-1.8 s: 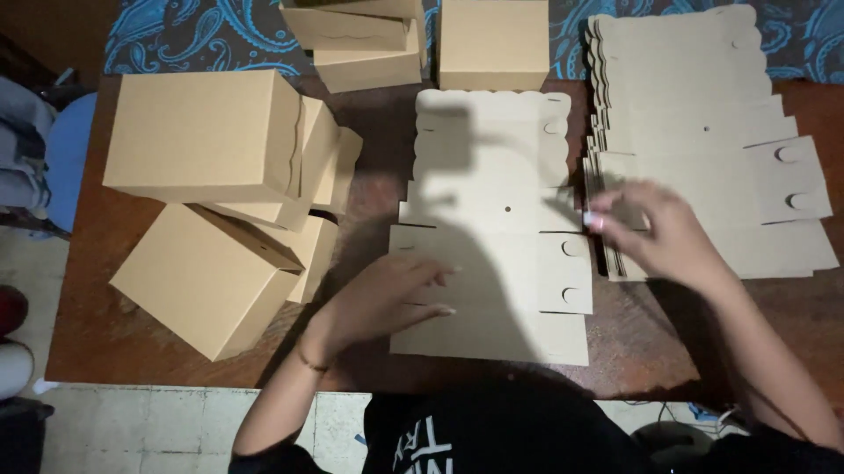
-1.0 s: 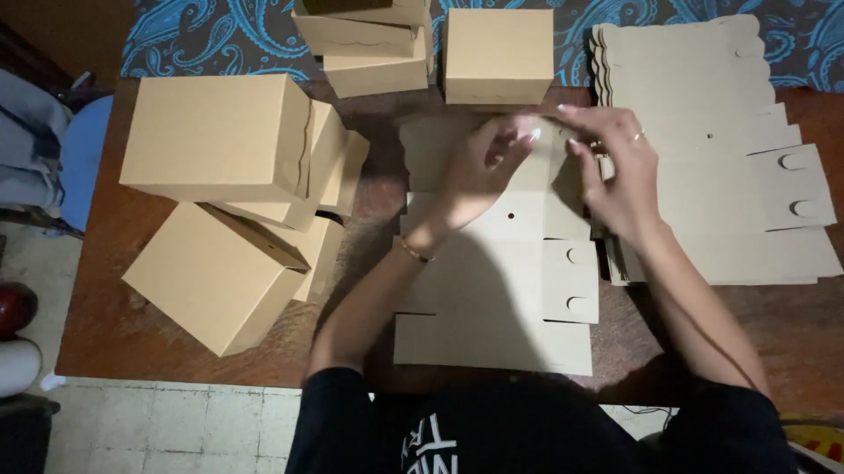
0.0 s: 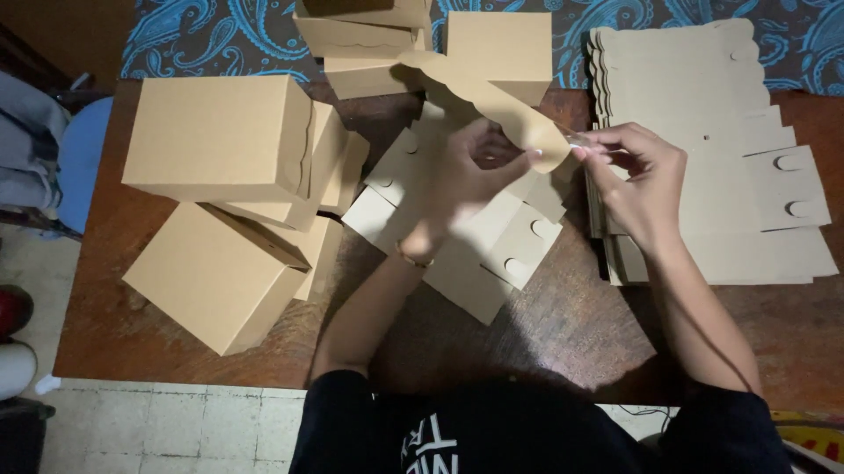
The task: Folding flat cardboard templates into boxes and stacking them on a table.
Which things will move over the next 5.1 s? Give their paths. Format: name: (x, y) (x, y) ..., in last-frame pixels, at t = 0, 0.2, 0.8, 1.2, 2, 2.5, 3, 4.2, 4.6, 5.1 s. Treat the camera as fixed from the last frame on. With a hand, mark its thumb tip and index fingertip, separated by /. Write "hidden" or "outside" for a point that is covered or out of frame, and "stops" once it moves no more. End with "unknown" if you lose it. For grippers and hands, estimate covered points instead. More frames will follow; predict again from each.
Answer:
brown cardboard box template with scalloped lid: (464, 198) (464, 193) (466, 197) (468, 194) (464, 197) (472, 211) (469, 206) (528, 253) (518, 249) (532, 255)
left hand: (541, 163)/(516, 144) (544, 147)/(529, 139) (544, 159)/(544, 144) (546, 163)/(556, 141) (546, 153)/(548, 136) (540, 152)/(555, 133) (531, 144)/(543, 114) (526, 158)/(558, 135) (518, 150)/(510, 153) (548, 166)/(531, 181)
right hand: (580, 150)/(583, 137) (575, 150)/(583, 140) (562, 148)/(576, 151) (567, 145)/(582, 147) (560, 153)/(575, 149) (550, 133)/(555, 99) (570, 136)/(572, 102) (619, 144)/(616, 151) (578, 148)/(613, 136) (582, 169)/(571, 173)

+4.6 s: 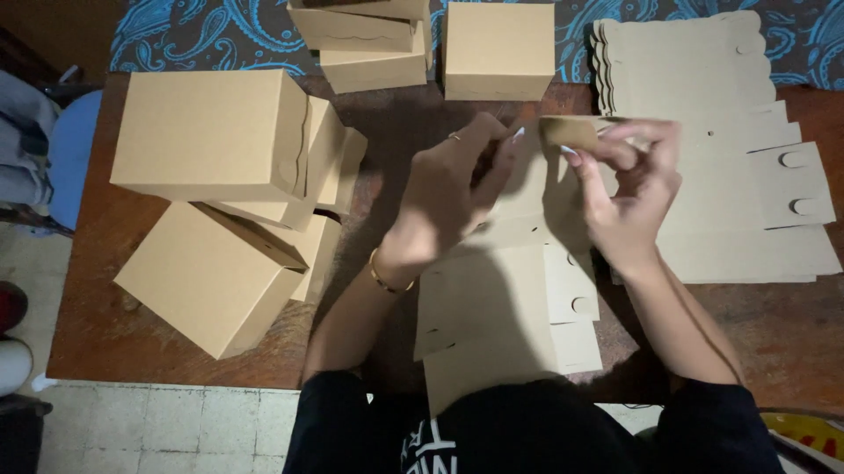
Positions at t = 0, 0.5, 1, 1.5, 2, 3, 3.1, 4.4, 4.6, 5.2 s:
brown cardboard box template with scalloped lid: (517, 253) (532, 261) (534, 264) (536, 268) (528, 255) (516, 262) (516, 262) (453, 256) (451, 254) (465, 225)
left hand: (518, 153)/(510, 155) (549, 170)/(531, 185) (564, 185)/(533, 204) (580, 188)/(551, 196) (531, 151)/(508, 168) (516, 184)/(488, 171) (525, 201)/(493, 207) (528, 252)/(501, 247) (517, 262)/(504, 256) (522, 230)/(513, 234)
right hand: (579, 149)/(615, 138) (583, 172)/(572, 176) (599, 189)/(565, 188) (589, 189)/(584, 180) (565, 149)/(558, 154) (578, 213)/(598, 210) (577, 210)/(595, 213) (543, 272)/(553, 277) (534, 308)/(539, 306) (551, 233)/(543, 236)

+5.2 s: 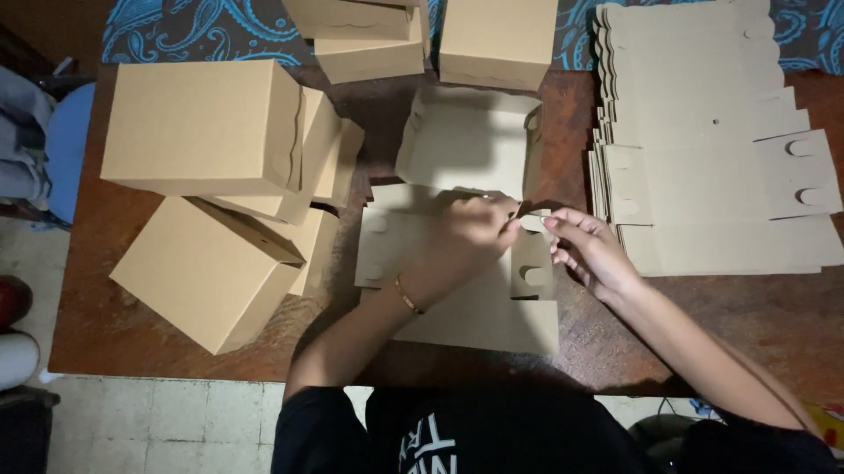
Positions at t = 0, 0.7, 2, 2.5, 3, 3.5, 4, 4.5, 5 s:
brown cardboard box template with scalloped lid: (462, 217) (462, 215) (464, 213) (463, 214) (470, 211) (482, 214) (478, 210) (479, 212) (567, 229)
left hand: (519, 222)/(510, 226) (512, 227)/(520, 209) (516, 232)/(523, 210) (519, 238)/(523, 212) (524, 242)/(530, 214) (531, 244)/(544, 200) (444, 241)/(440, 227) (413, 235)/(394, 194) (474, 279)/(506, 257)
right hand: (549, 225)/(541, 229) (544, 218)/(542, 227) (542, 221)/(540, 231) (539, 226)/(534, 231) (543, 220)/(539, 225) (540, 221)/(541, 221) (571, 204)/(570, 204) (518, 265)/(517, 256) (509, 238)/(502, 246)

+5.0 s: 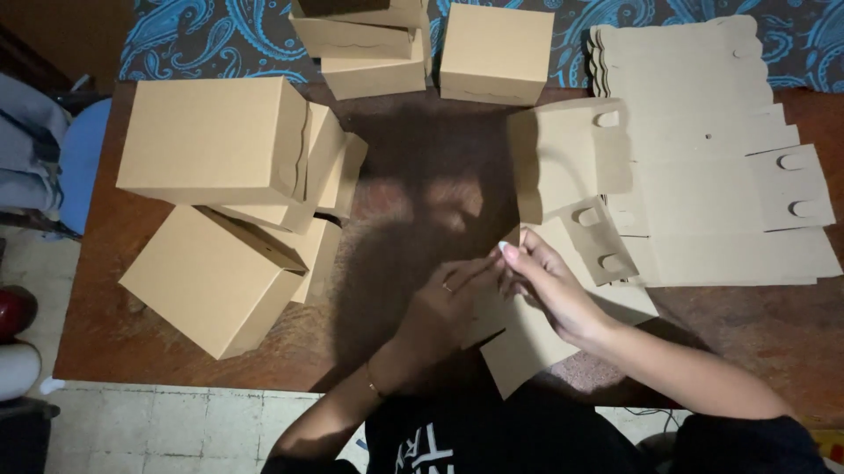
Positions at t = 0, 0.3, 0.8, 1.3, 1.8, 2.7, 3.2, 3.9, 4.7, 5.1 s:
brown cardboard box template with scalloped lid: (564, 237) (558, 240) (568, 272) (565, 280) (563, 274) (558, 282) (498, 246) (493, 220) (478, 200) (479, 185)
left hand: (475, 286)/(506, 263) (457, 284)/(455, 243) (472, 286)/(473, 287) (485, 282)/(477, 303) (479, 279)/(476, 302) (496, 305)/(467, 303) (429, 256)/(420, 263) (529, 332)/(525, 294) (516, 302)/(508, 288) (503, 268)/(499, 280)
right hand: (508, 246)/(501, 254) (510, 265)/(514, 268) (502, 291)/(515, 306) (508, 293)/(486, 291) (498, 292)/(492, 313) (499, 305)/(490, 293) (502, 301)/(486, 286) (558, 292)/(575, 253) (549, 246)/(546, 254) (526, 266)/(526, 269)

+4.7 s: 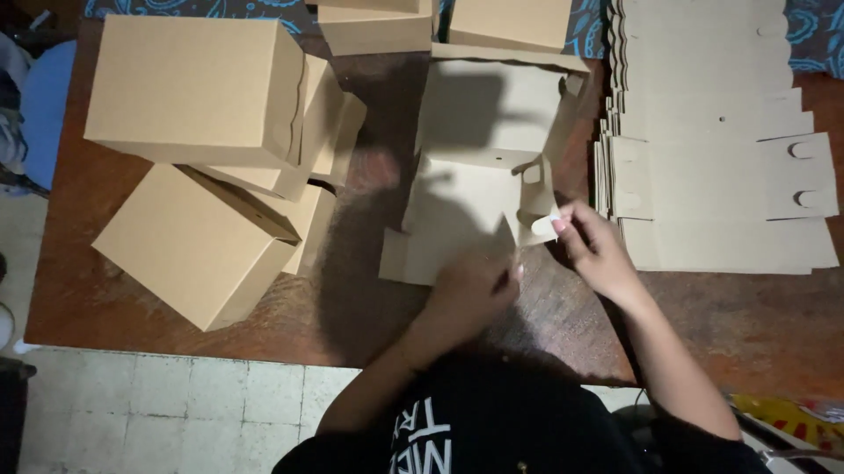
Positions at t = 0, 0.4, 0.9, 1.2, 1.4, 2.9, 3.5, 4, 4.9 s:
brown cardboard box template with scalloped lid: (485, 171) (488, 156) (464, 206) (466, 204) (465, 203) (465, 192) (460, 201) (473, 214) (505, 165)
left hand: (518, 279)/(510, 265) (509, 244)/(503, 256) (501, 250)/(501, 249) (508, 253)/(503, 265) (515, 254)/(500, 258) (519, 249)/(511, 242) (510, 251)/(506, 232) (528, 263)/(535, 223) (476, 247)/(461, 258)
right hand: (556, 224)/(552, 232) (531, 243)/(530, 246) (530, 256)/(533, 252) (520, 249)/(530, 250) (521, 251)/(531, 260) (526, 246)/(523, 258) (525, 251)/(526, 255) (526, 248)/(540, 234) (485, 289)/(507, 275)

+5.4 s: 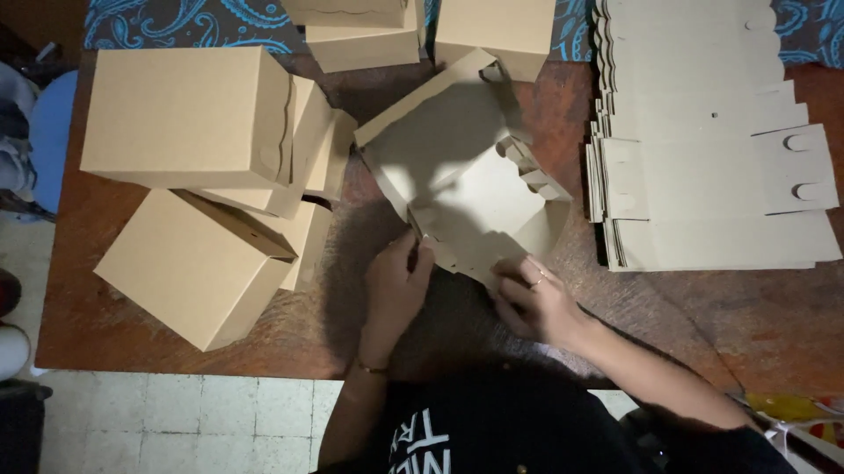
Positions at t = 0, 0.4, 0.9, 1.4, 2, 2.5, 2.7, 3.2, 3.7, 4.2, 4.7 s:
brown cardboard box template with scalloped lid: (472, 174) (478, 177) (500, 162) (539, 160) (556, 203) (546, 194) (543, 189) (543, 142) (524, 123) (511, 120) (509, 119)
left hand: (427, 244)/(430, 257) (449, 255)/(442, 262) (474, 263)/(463, 259) (493, 259)/(491, 264) (490, 262)/(486, 269) (493, 262)/(479, 269) (492, 258)/(479, 270) (489, 236)/(471, 206) (461, 201)/(467, 206) (466, 217)/(460, 224) (470, 224)/(460, 233)
right hand: (495, 292)/(505, 299) (487, 274)/(502, 274) (504, 279)/(518, 273) (506, 268)/(516, 258) (510, 270)/(520, 281) (509, 252)/(499, 247) (506, 252)/(497, 248) (494, 204)/(490, 192) (483, 202)/(488, 200) (484, 214)/(486, 213) (478, 215)/(483, 220)

